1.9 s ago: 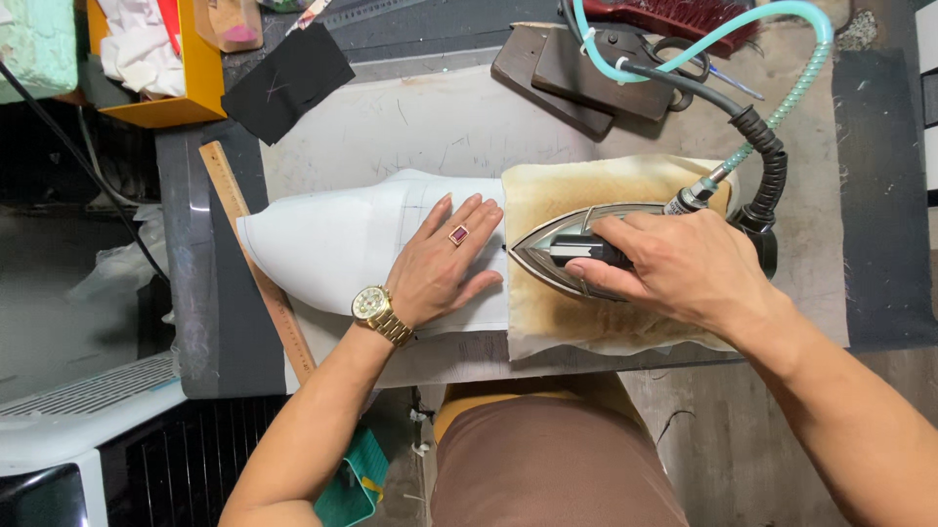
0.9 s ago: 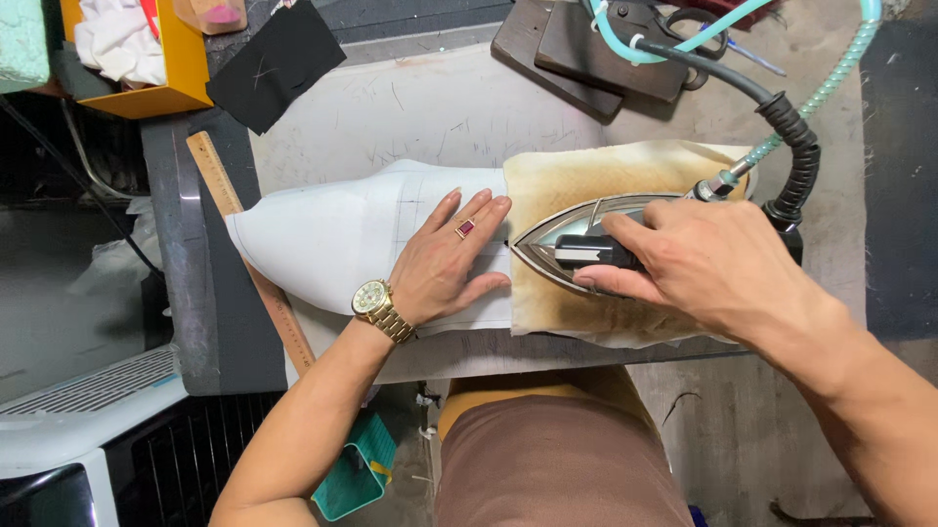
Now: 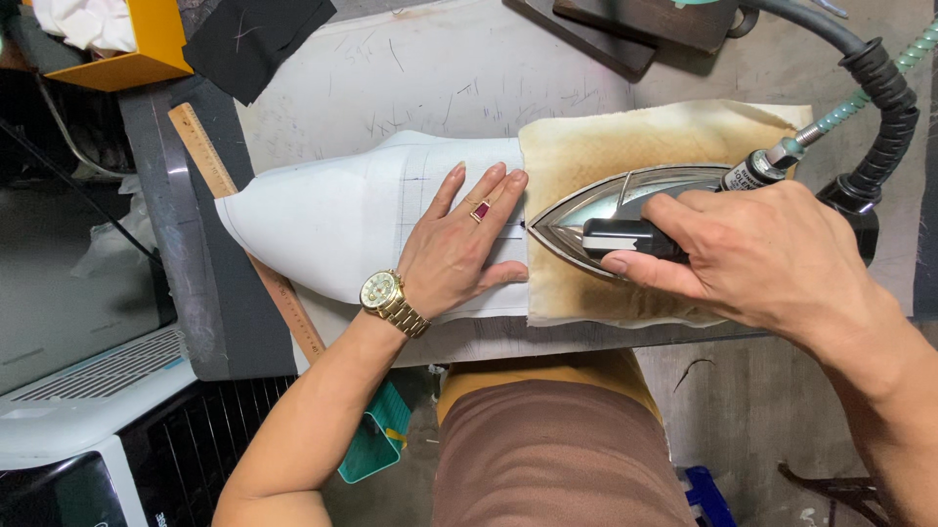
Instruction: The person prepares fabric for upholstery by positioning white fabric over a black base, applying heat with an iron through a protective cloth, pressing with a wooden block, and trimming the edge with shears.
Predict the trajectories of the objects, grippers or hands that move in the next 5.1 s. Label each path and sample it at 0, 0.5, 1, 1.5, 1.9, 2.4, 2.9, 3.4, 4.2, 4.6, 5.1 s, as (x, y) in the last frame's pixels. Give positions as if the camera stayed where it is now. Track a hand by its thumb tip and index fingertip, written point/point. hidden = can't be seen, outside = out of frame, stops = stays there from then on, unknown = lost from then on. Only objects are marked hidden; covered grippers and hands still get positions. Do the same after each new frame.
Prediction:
steam iron with black handle: (674, 231) (667, 233) (651, 232) (644, 237) (648, 235) (643, 233) (645, 231) (644, 230) (625, 228) stops
left hand: (530, 273)/(520, 180) (531, 275)/(518, 180) (530, 274)/(515, 179) (530, 276)/(517, 179) (528, 276)/(514, 178) (525, 280)/(511, 180) (510, 280)/(501, 182) (512, 282)/(500, 179) (509, 280)/(497, 178) (512, 280)/(497, 178) (494, 263)/(485, 183)
right hand: (618, 261)/(695, 238) (616, 268)/(688, 236) (594, 267)/(665, 237) (593, 276)/(667, 247) (583, 269)/(655, 239) (581, 265)/(653, 238) (582, 269)/(655, 238) (583, 272)/(658, 242) (565, 265)/(642, 240) stops

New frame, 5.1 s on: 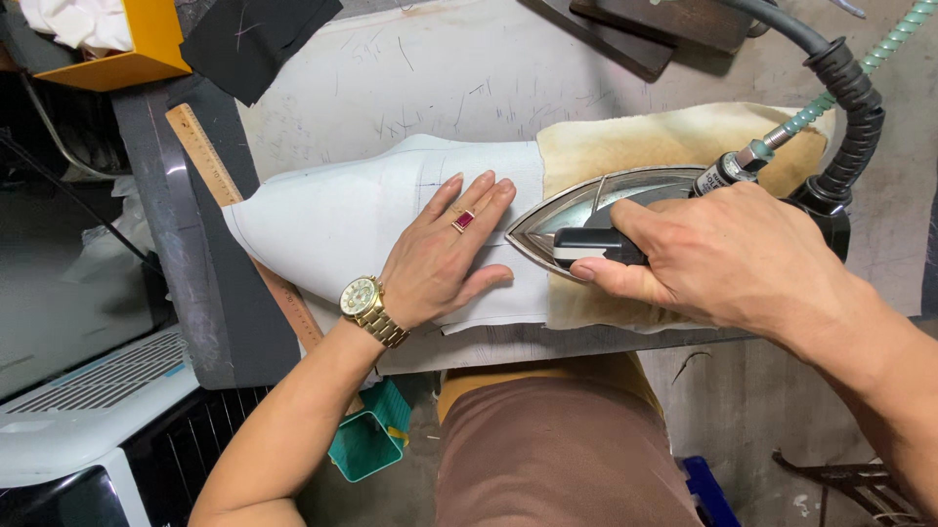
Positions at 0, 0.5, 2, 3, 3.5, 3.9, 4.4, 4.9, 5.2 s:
steam iron with black handle: (651, 236) (651, 236) (630, 236) (626, 237) (623, 235) (609, 234) (601, 237) (582, 238) (571, 237)
left hand: (515, 272)/(507, 191) (516, 279)/(505, 184) (513, 283)/(500, 184) (493, 284)/(486, 183) unknown
right hand: (589, 278)/(667, 247) (590, 277)/(673, 253) (573, 274)/(652, 251) (567, 278)/(645, 246) (563, 274)/(647, 249) (547, 276)/(628, 246) (537, 270)/(616, 244) (513, 279)/(591, 246) (499, 281)/(575, 245)

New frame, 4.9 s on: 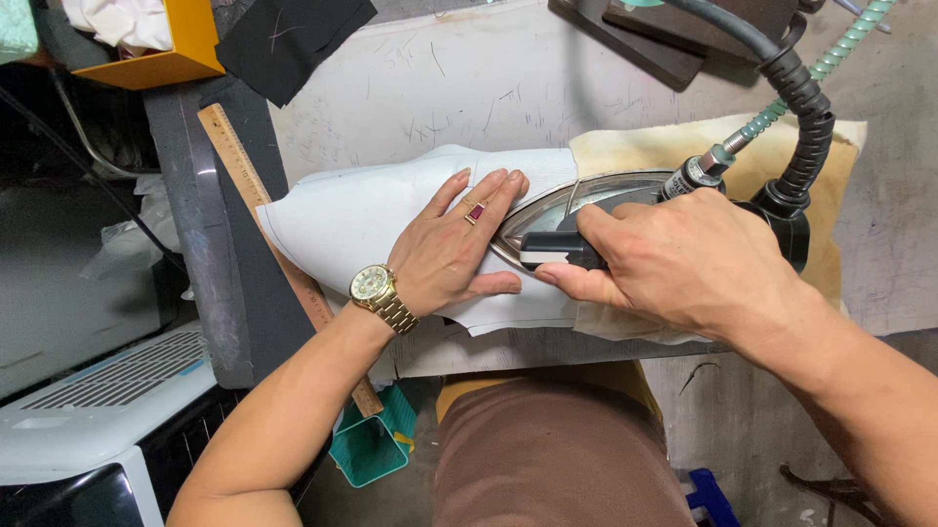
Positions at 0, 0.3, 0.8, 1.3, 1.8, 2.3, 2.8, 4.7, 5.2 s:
steam iron with black handle: (621, 239) (613, 237) (614, 242) (608, 250) (611, 229) (567, 238) (600, 233) (617, 229) (617, 229)
dark wooden block: (624, 41) (624, 41) (624, 41) (652, 44) (479, 107) (380, 230) (386, 230) (386, 210) (372, 215)
right hand: (550, 278)/(629, 247) (536, 279)/(613, 245) (604, 315)/(640, 246) (719, 284)/(673, 265) (547, 287)/(570, 226) (500, 291)/(545, 245) (536, 280)/(597, 242) outside (842, 313)/(845, 316)

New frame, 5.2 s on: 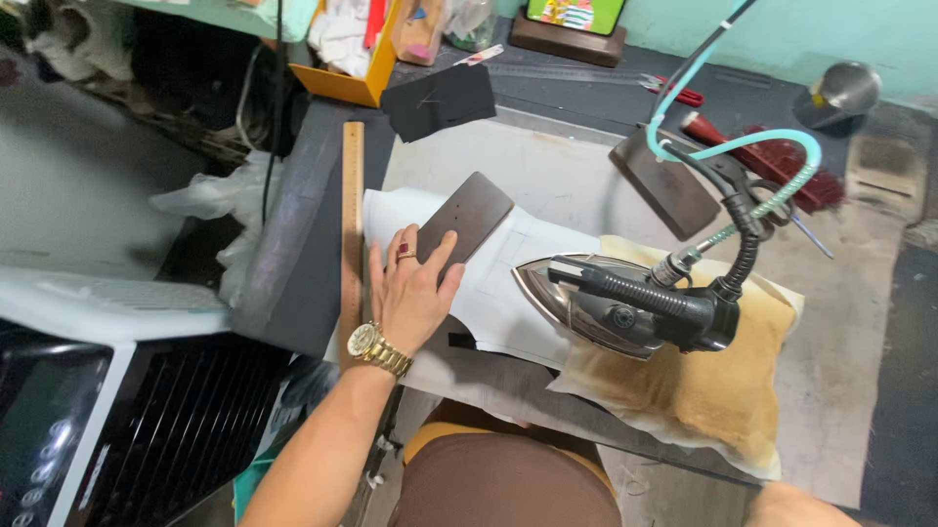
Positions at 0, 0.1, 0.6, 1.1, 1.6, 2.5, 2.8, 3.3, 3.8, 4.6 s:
right hand: (779, 479)/(782, 485) (763, 500)/(763, 506) (625, 433)/(625, 391) (558, 297)/(589, 270) (568, 284)/(592, 272) (564, 304)/(598, 284) (565, 302)/(600, 285) (564, 301)/(597, 282) stops

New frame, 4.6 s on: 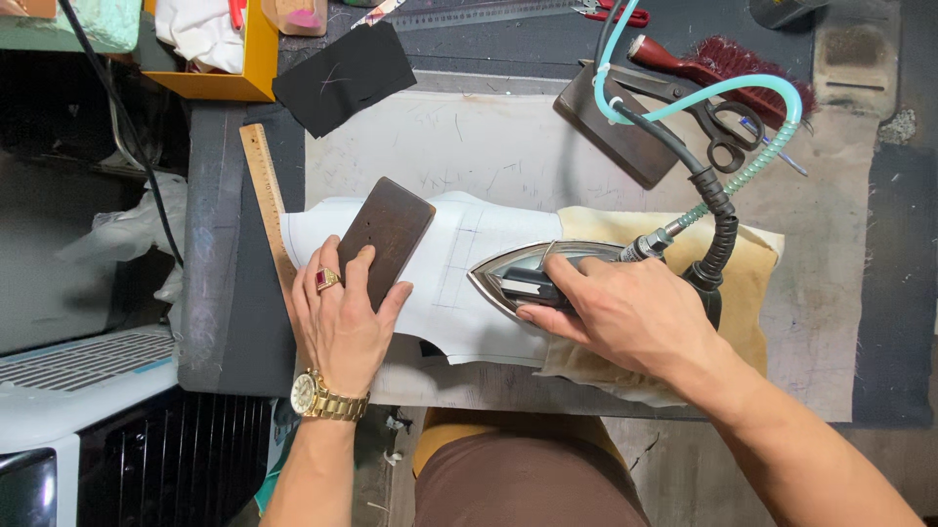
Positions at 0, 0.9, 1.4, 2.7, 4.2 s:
steam iron with black handle: (583, 287) (711, 346) (776, 375) (869, 260) (872, 223)
dark wooden block: (380, 239) (547, 275) (581, 295) stops
blue ballpoint pen: (780, 154) (780, 154) hidden (781, 152) (462, 43)
left hand: (407, 282)/(369, 249) (552, 310)/(560, 256) (580, 332)/(604, 295) (590, 335)/(611, 294) (592, 329)/(611, 290)
right hand: (531, 313)/(560, 276) (679, 389)/(707, 344) (766, 415)/(817, 398) (774, 190)/(780, 180) (872, 270)/(896, 234)

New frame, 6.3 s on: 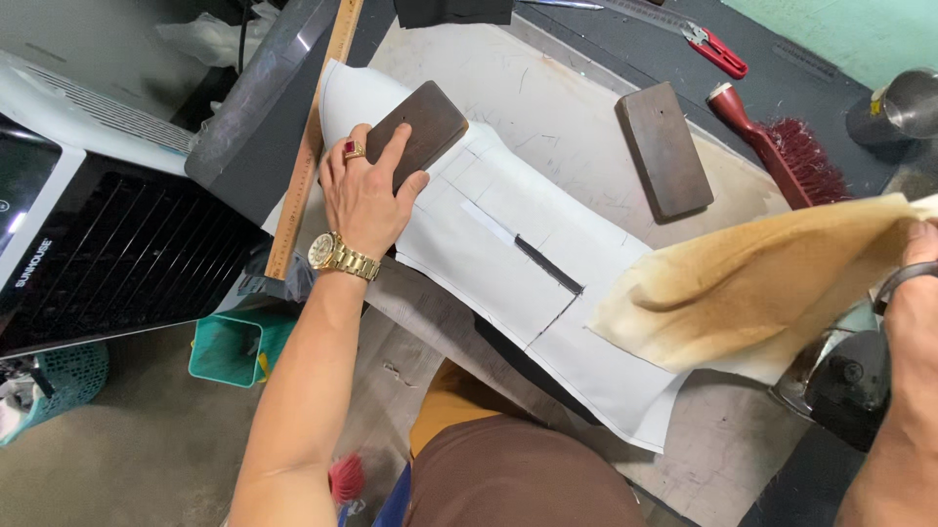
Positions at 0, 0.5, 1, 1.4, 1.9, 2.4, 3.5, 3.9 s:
large black tailor shears: hidden (632, 319) (617, 309) (618, 300) (621, 303) (614, 297) (589, 280) (589, 283)
left hand: (420, 175)/(404, 130) (465, 227)/(471, 212) (452, 197)/(465, 185) (493, 236)/(503, 248) (495, 226)/(507, 229) (494, 230)/(507, 244) (499, 231)/(500, 254) (499, 230)/(500, 254)

